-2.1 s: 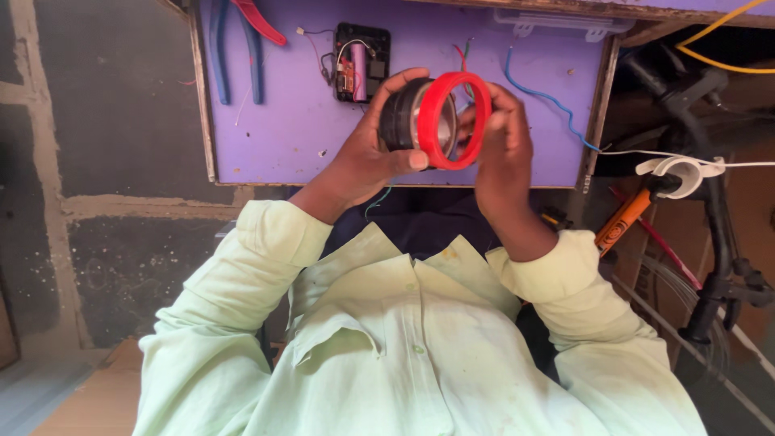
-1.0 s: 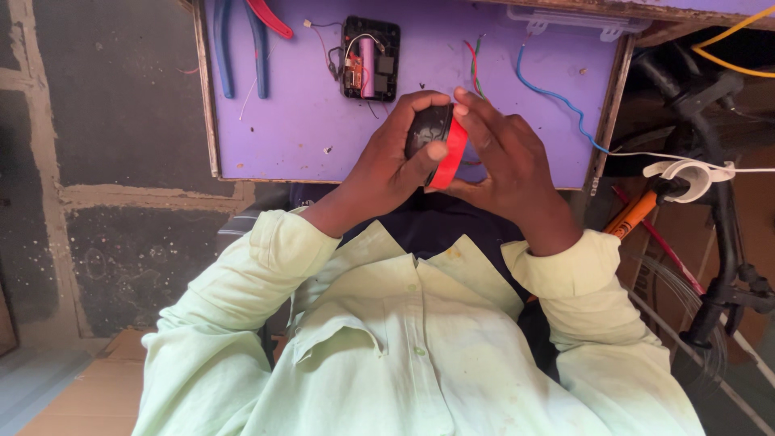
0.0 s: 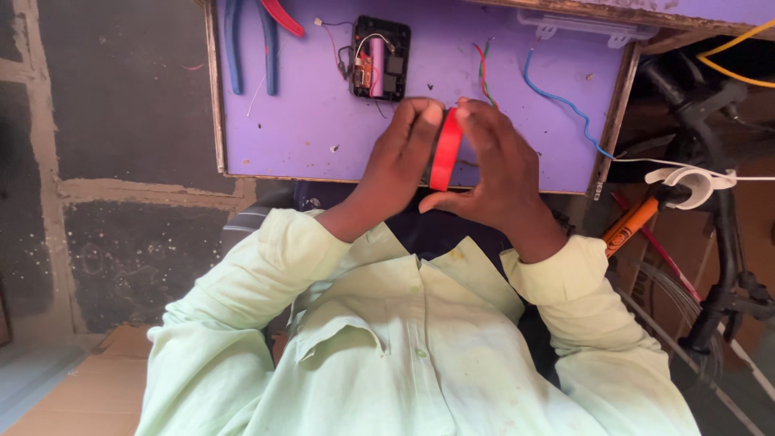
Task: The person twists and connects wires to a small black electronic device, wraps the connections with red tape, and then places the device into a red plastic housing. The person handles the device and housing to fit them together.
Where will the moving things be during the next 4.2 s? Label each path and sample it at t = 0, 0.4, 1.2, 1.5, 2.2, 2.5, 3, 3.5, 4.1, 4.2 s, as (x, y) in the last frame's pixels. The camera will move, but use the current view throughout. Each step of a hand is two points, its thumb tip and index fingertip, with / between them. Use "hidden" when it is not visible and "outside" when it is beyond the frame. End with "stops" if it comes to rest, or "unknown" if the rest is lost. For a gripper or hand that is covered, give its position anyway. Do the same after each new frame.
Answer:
black round lamp housing: (430, 148) (446, 158) (438, 153) (445, 138) (557, 72) (537, 91) (522, 111) (513, 101) (580, 79) (583, 75)
red plastic ring: (446, 150) (468, 152) (465, 152) (470, 145) (543, 108) (538, 132) (534, 131) (529, 131) (564, 120) (560, 116)
black box with battery and wires: (380, 59) (380, 59) (380, 59) (380, 59) (380, 59) (381, 65) (393, 62) (412, 74) (408, 83) (412, 91)
left hand: (434, 119)/(439, 114) (460, 170)/(446, 126) (446, 157)/(442, 127) (455, 143)/(444, 107) (403, 115)/(340, 34) (394, 110)/(338, 30) (398, 107)/(375, 24) (393, 100)/(384, 34) (401, 102)/(376, 55) (406, 104)/(385, 56)
right hand: (421, 206)/(464, 111) (478, 156)/(448, 130) (462, 176)/(468, 126) (477, 148)/(468, 107) (602, 100)/(557, 62) (593, 93)/(543, 69) (578, 104)/(534, 57) (554, 90)/(544, 58) (655, 81)/(581, 53) (647, 95)/(592, 53)

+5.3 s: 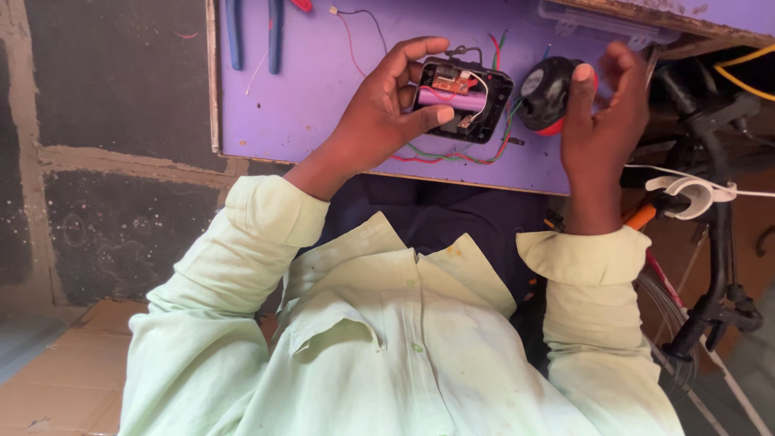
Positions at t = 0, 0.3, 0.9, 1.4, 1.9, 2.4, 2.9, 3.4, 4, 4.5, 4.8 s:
black round lamp housing: (547, 93) (553, 70) stops
red plastic ring: (555, 125) (575, 77) stops
black box with battery and wires: (460, 101) (475, 103) (483, 124) (481, 130) (483, 137) (479, 136) (478, 141) (478, 141) (476, 144) (482, 147) (485, 147)
left hand: (450, 116)/(445, 42) (456, 124)/(466, 56) (472, 148)/(490, 85) (472, 151)/(482, 88) (474, 154)/(482, 97) (473, 151)/(483, 84) (470, 154)/(480, 94) (471, 154)/(481, 96) (470, 156)/(482, 96) (471, 130)/(479, 101) (466, 120)/(479, 99)
right hand: (581, 73)/(609, 54) (481, 143)/(523, 114) (477, 127)/(496, 118) (493, 123)/(501, 114) (484, 127)/(497, 116) (476, 129)/(496, 118) (495, 115)/(491, 112) (495, 114)/(491, 113) (488, 119)/(490, 117) (507, 108)/(489, 111) (530, 107)/(499, 109)

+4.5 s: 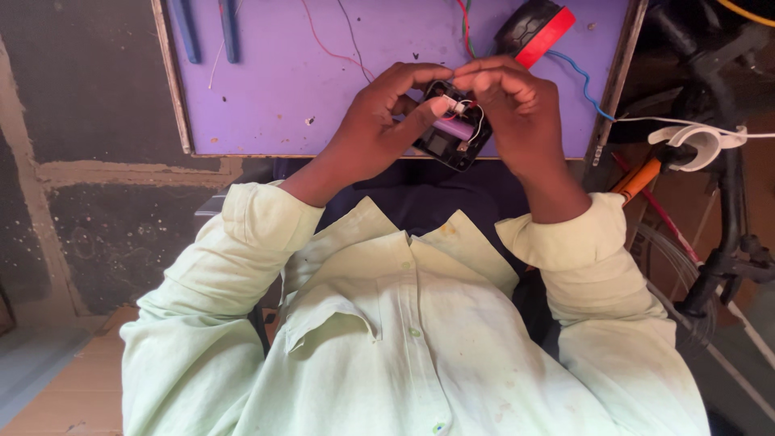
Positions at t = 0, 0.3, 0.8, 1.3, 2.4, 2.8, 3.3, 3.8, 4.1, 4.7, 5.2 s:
left hand: (441, 108)/(449, 75) (434, 98)/(448, 73) (427, 90)/(443, 66) (421, 85)/(439, 61) (425, 98)/(437, 72) (423, 92)/(435, 64) (427, 98)/(441, 62) (430, 105)/(443, 72) (433, 111)/(439, 68) (439, 118)/(445, 76) (443, 122)/(444, 78)
right hand: (478, 79)/(461, 85) (500, 75)/(471, 81) (461, 138)/(483, 97) (449, 126)/(466, 83) (465, 110)/(465, 95) (481, 93)/(474, 78) (477, 95)/(473, 75) (453, 122)/(461, 91) (457, 123)/(465, 90) (452, 123)/(462, 91) (461, 107)/(461, 92)

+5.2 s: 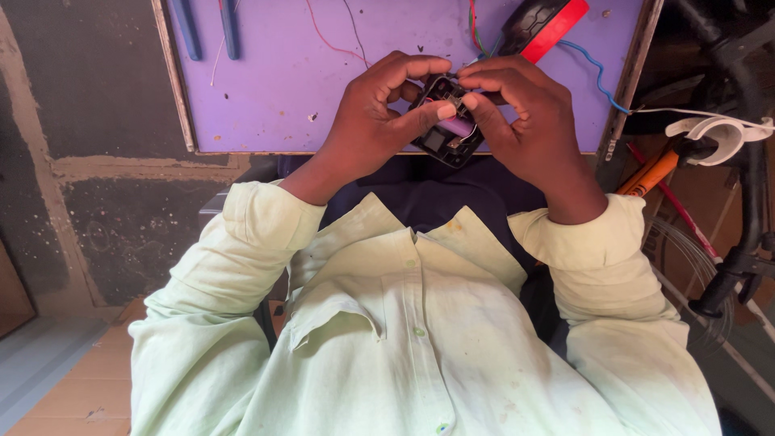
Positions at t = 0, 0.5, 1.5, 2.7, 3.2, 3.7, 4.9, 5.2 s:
black box with battery and wires: (451, 120) (448, 113) (471, 92) (464, 93) (458, 101) (450, 97) (438, 99) (437, 100)
left hand: (447, 114)/(448, 67) (444, 113)/(451, 63) (436, 109)/(442, 60) (428, 102)/(435, 54) (426, 93)/(437, 52) (417, 74)/(429, 38) (446, 117)/(444, 58) (443, 114)/(444, 58)
right hand: (466, 98)/(465, 81) (462, 105)/(468, 81) (455, 126)/(505, 59) (454, 150)/(500, 64) (446, 172)/(481, 61) (441, 167)/(479, 41) (454, 99)/(465, 95) (454, 99)/(463, 93)

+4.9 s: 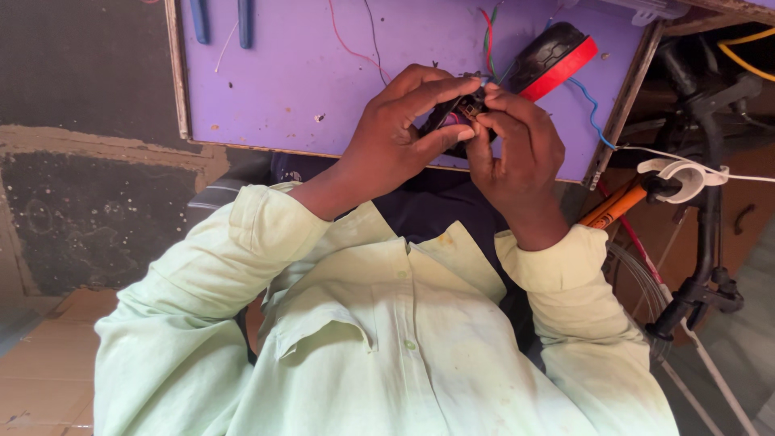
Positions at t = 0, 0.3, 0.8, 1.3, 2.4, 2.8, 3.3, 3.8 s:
black box with battery and wires: (460, 116) (459, 117) (457, 117) (461, 125) (461, 125) (465, 127) (469, 126) (489, 124)
right hand: (473, 118)/(486, 116) (473, 118)/(484, 114) (477, 124)/(483, 114) (482, 128)/(491, 117) (474, 127)/(485, 120) (479, 125)/(490, 118) (475, 120)/(488, 115) (476, 123)/(535, 85)

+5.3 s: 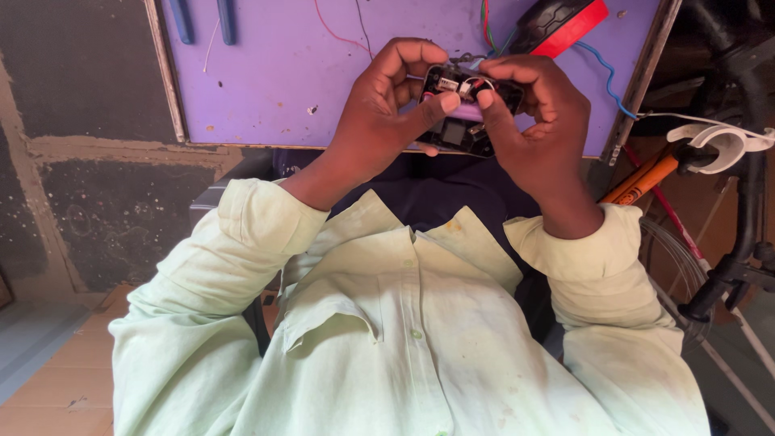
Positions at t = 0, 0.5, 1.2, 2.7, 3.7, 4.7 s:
black box with battery and wires: (469, 109) (455, 111) (449, 111) (449, 121) (458, 105) (458, 110)
left hand: (451, 103)/(443, 58) (454, 111)/(435, 74) (448, 103)/(439, 65) (447, 99)/(438, 71) (458, 128)/(454, 59) (442, 94)/(443, 61)
right hand: (483, 91)/(494, 75) (472, 93)/(484, 85) (476, 93)/(478, 89) (464, 97)/(470, 83) (466, 94)/(482, 93) (498, 84)/(494, 82)

